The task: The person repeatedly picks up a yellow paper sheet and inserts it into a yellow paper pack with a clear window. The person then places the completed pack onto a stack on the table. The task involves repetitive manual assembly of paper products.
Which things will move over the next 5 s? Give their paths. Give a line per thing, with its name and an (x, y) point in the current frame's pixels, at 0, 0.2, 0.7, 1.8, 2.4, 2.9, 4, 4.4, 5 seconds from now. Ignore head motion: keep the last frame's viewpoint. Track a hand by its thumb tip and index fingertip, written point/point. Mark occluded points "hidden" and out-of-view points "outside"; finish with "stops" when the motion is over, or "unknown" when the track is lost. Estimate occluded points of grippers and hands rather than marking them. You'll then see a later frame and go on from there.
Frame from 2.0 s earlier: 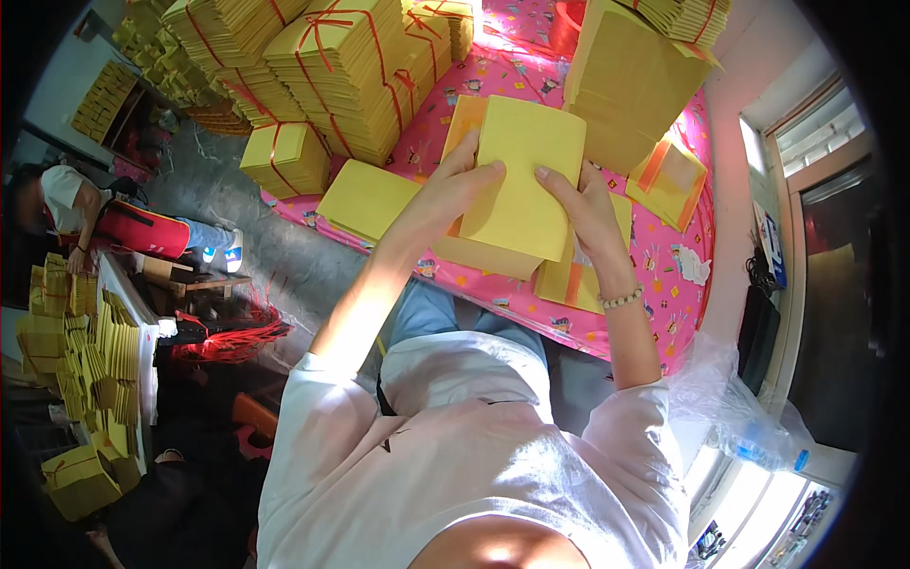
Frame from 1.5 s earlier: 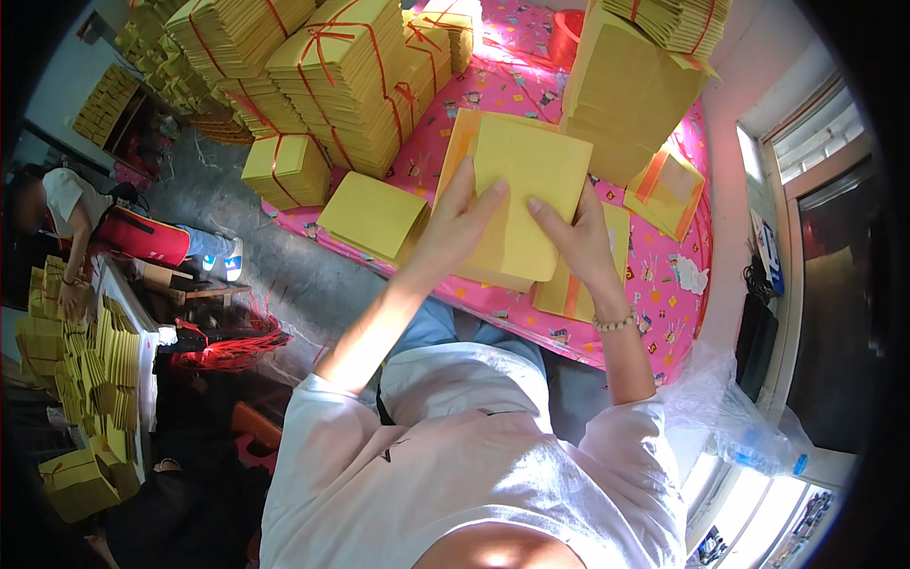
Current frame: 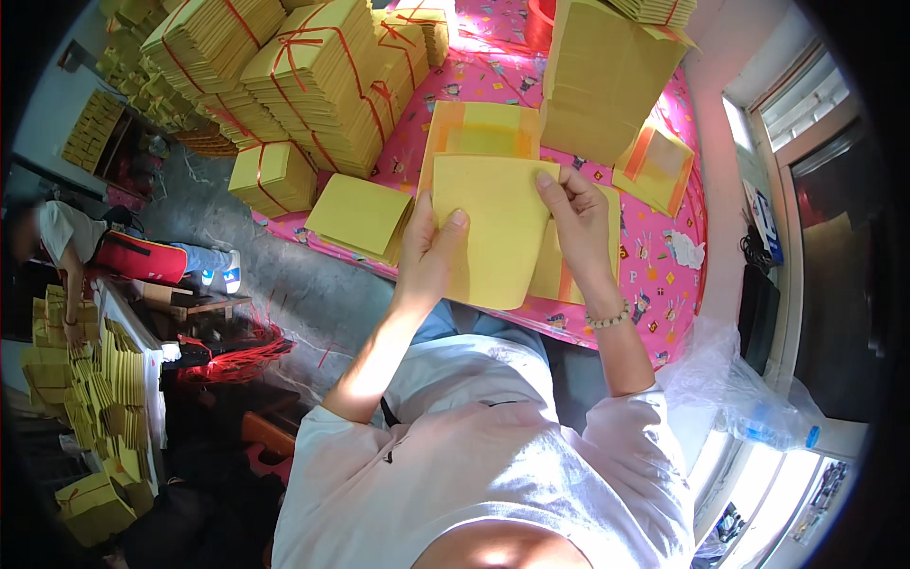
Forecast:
yellow paper sheet with gold foil: (491, 230) (480, 229) (451, 230) (392, 255) (340, 209) (360, 211) stops
yellow paper sheet with gold foil: (483, 135) (483, 135) (483, 135) (483, 135) (483, 135) (483, 135) (465, 180) stops
left hand: (464, 212)/(465, 184) (451, 213)/(452, 186) (423, 213)/(425, 194) (370, 255)/(366, 228) (317, 223)/(318, 211) (345, 221)/(343, 214) (381, 232)/(365, 208) (425, 243)/(416, 213) (424, 242)/(416, 213)
right hand: (537, 180)/(528, 175) (517, 204)/(511, 203) (485, 227)/(478, 222) (431, 221)/(440, 228) (522, 196)/(519, 188) (513, 251)/(521, 214) (512, 242)/(514, 237) stops

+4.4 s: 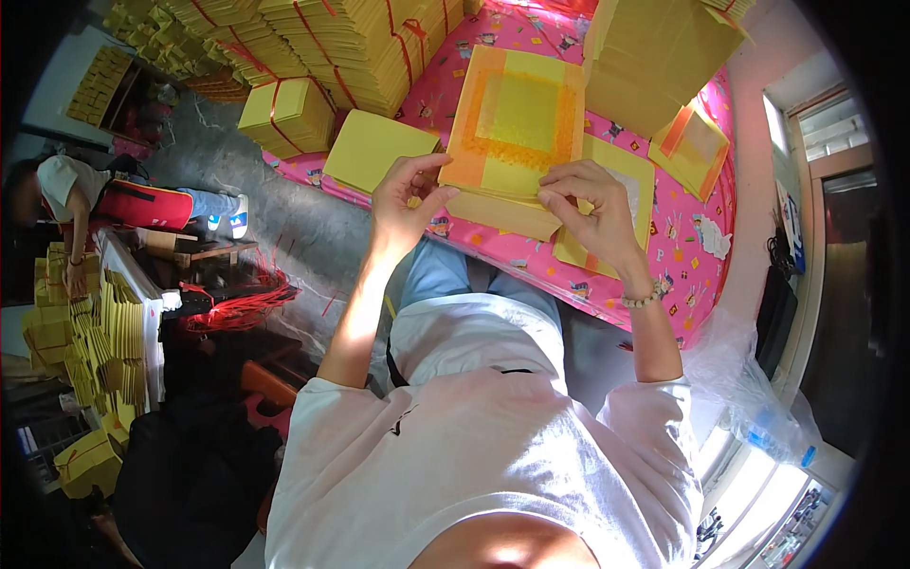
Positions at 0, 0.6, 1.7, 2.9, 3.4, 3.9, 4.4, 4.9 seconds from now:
yellow paper sheet with gold foil: (518, 122) (518, 124) (523, 119) (538, 114) (539, 127) (539, 127) (541, 125) (541, 106)
left hand: (452, 192)/(445, 159) (452, 191)/(446, 160) (482, 186)/(484, 163) (477, 163)/(483, 150) (498, 203)/(493, 163) (499, 202)/(492, 165) (520, 202)/(503, 160) (504, 172)/(500, 152)
right hand: (550, 198)/(549, 192) (549, 196)/(548, 191) (549, 192)/(554, 185) (576, 215)/(580, 199) (577, 213)/(587, 207) (579, 209)/(587, 203) (580, 200)/(579, 192) (587, 171)/(585, 151)

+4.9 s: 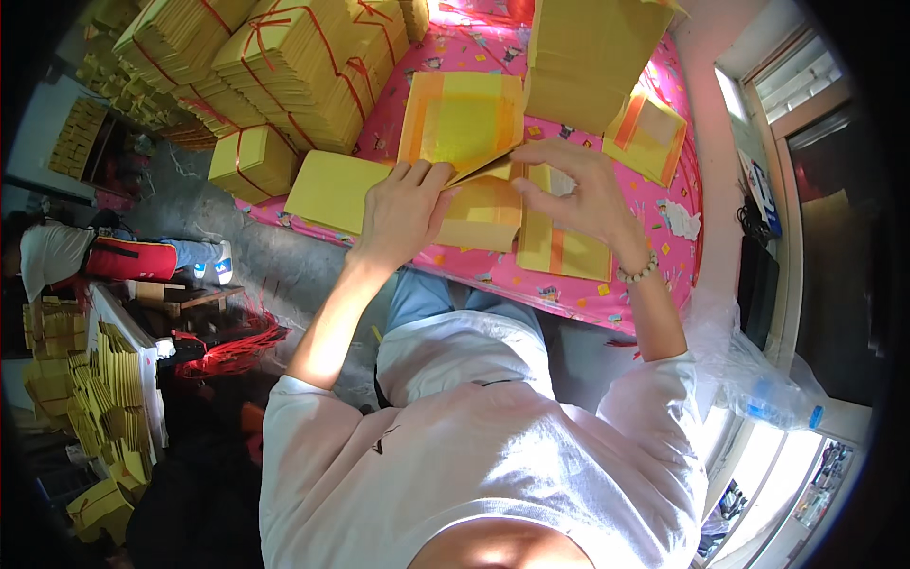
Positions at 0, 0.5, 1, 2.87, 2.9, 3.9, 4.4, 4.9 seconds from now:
yellow paper sheet with gold foil: (461, 125) (452, 99) (469, 146) (495, 150) (495, 151) (487, 156) (484, 171) (469, 206)
left hand: (452, 192)/(445, 173) (370, 164)/(370, 146) (406, 158)/(413, 127) (457, 135)/(463, 115) (457, 135)/(463, 115) (460, 130)/(468, 119) (457, 148)/(461, 128) (439, 182)/(443, 161)
right hand: (527, 177)/(523, 158) (531, 106)/(543, 77) (518, 100)/(487, 84) (500, 157)/(506, 129) (500, 157)/(507, 129) (496, 151)/(491, 138) (500, 161)/(497, 147) (508, 155)/(500, 161)

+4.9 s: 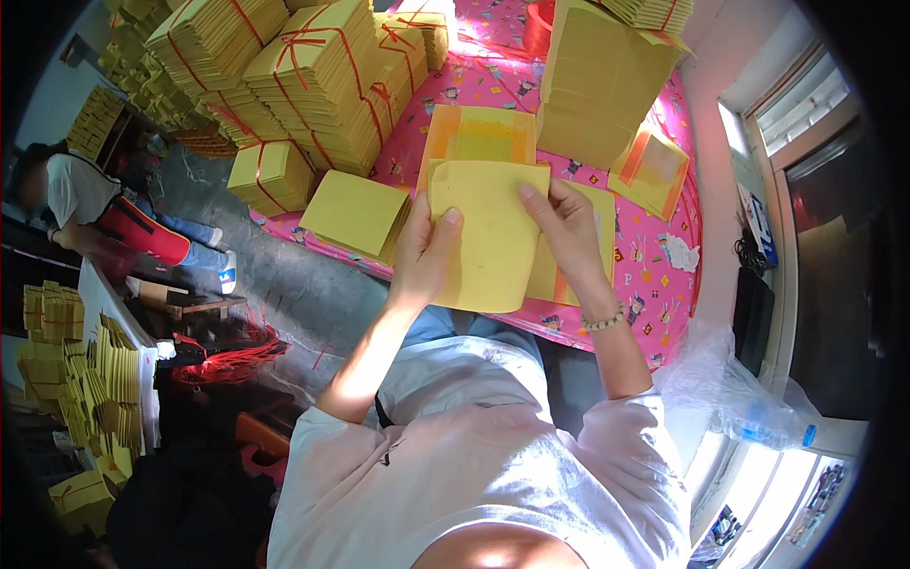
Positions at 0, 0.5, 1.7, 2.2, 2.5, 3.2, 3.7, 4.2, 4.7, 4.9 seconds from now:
yellow paper sheet with gold foil: (483, 235) (449, 255) (330, 271) (350, 212) (355, 213) (356, 214) (343, 211) stops
yellow paper sheet with gold foil: (483, 138) (483, 138) (483, 138) (483, 138) (483, 138) (444, 176) (451, 177) (459, 174) (456, 172) (461, 165)
left hand: (456, 211)/(460, 191) (420, 229)/(423, 203) (307, 282)/(314, 261) (336, 223)/(334, 211) (340, 224)/(337, 215) (339, 224)/(318, 226) (409, 238)/(396, 207) (420, 238)/(413, 215) (428, 233)/(422, 204) (452, 228)/(462, 203)
right hand: (522, 189)/(513, 194) (487, 238)/(479, 241) (406, 296)/(407, 295) (505, 211)/(505, 198) (505, 258)/(506, 214) (503, 246)/(504, 231) (504, 236)/(503, 228) (504, 235)/(504, 229) (504, 231)/(504, 224) (502, 224)/(503, 217)

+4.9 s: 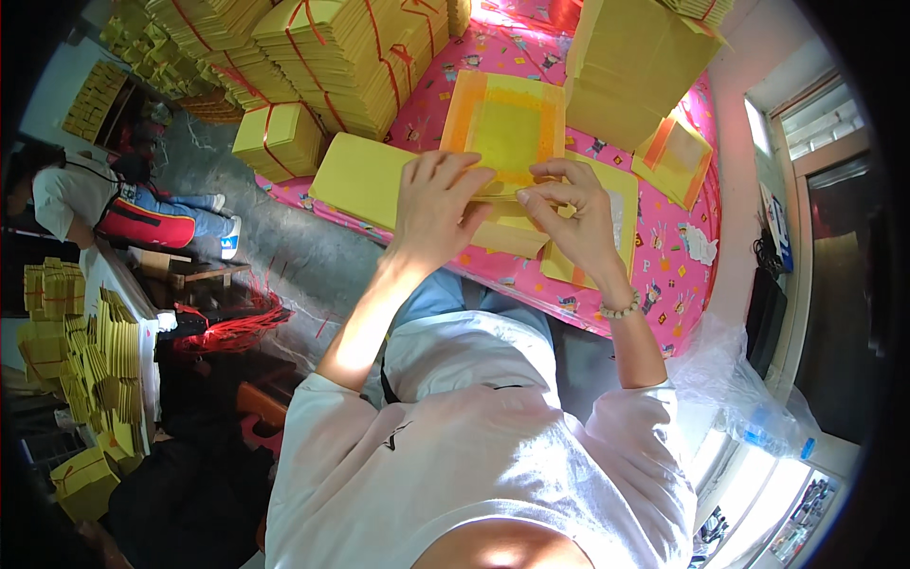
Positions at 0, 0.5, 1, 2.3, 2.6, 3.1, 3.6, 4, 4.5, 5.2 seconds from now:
yellow paper sheet with gold foil: (503, 134) (512, 134) (511, 137) (524, 152) (525, 157) (530, 170) (517, 169) (515, 179) (490, 190) (440, 187)
left hand: (474, 200)/(487, 174) (455, 171)/(459, 152) (475, 160)/(457, 115) (509, 146)/(512, 125) (511, 154)/(512, 124) (505, 157)/(506, 135) (491, 146)/(499, 132) (488, 153)/(497, 137) (463, 170)/(469, 151) (402, 175)/(404, 151)
right hand: (527, 200)/(529, 192) (542, 174)/(582, 106) (511, 193)/(526, 127) (542, 148)/(532, 137) (539, 162)/(542, 136) (538, 183)/(548, 144) (539, 152)/(529, 139) (542, 137)/(531, 133) (526, 172)/(513, 167) (480, 221)/(475, 215)

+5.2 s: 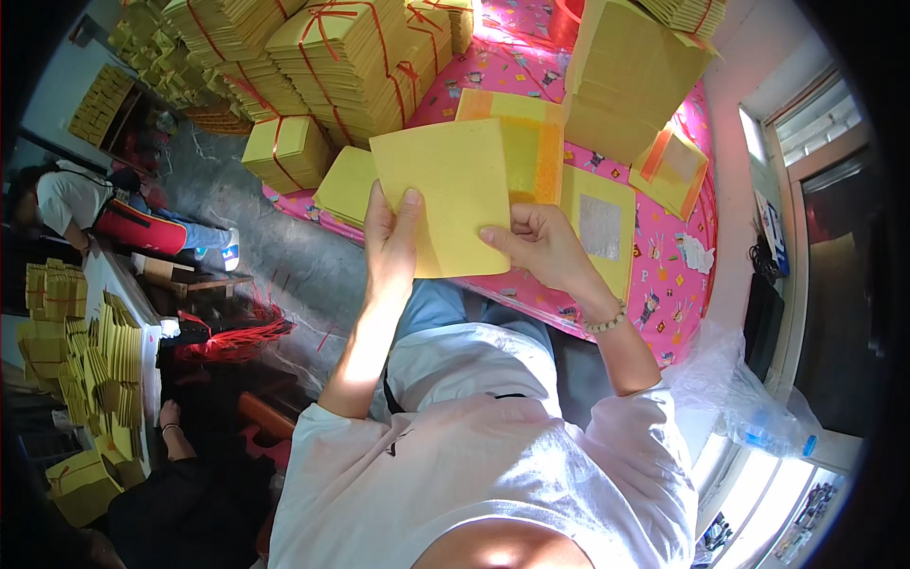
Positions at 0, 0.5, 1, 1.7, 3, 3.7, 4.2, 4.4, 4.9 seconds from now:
yellow paper sheet with gold foil: (446, 199) (367, 199) (374, 206) (381, 247) (374, 190) stops
yellow paper sheet with gold foil: (526, 147) (526, 147) (526, 147) (526, 147) (526, 147) (500, 157) stops
left hand: (410, 187)/(412, 164) (338, 212)/(340, 186) (335, 218)/(346, 192) (369, 250)/(369, 225) (366, 200)/(351, 197) (348, 209)/(308, 210) (448, 229)/(447, 209) (448, 223)/(446, 211) (450, 217)/(448, 210)
right hand: (484, 232)/(479, 227) (419, 353)/(404, 312) (390, 539)/(356, 510) (436, 193)/(437, 197) (533, 220)/(537, 203) (532, 231)/(535, 220) stops

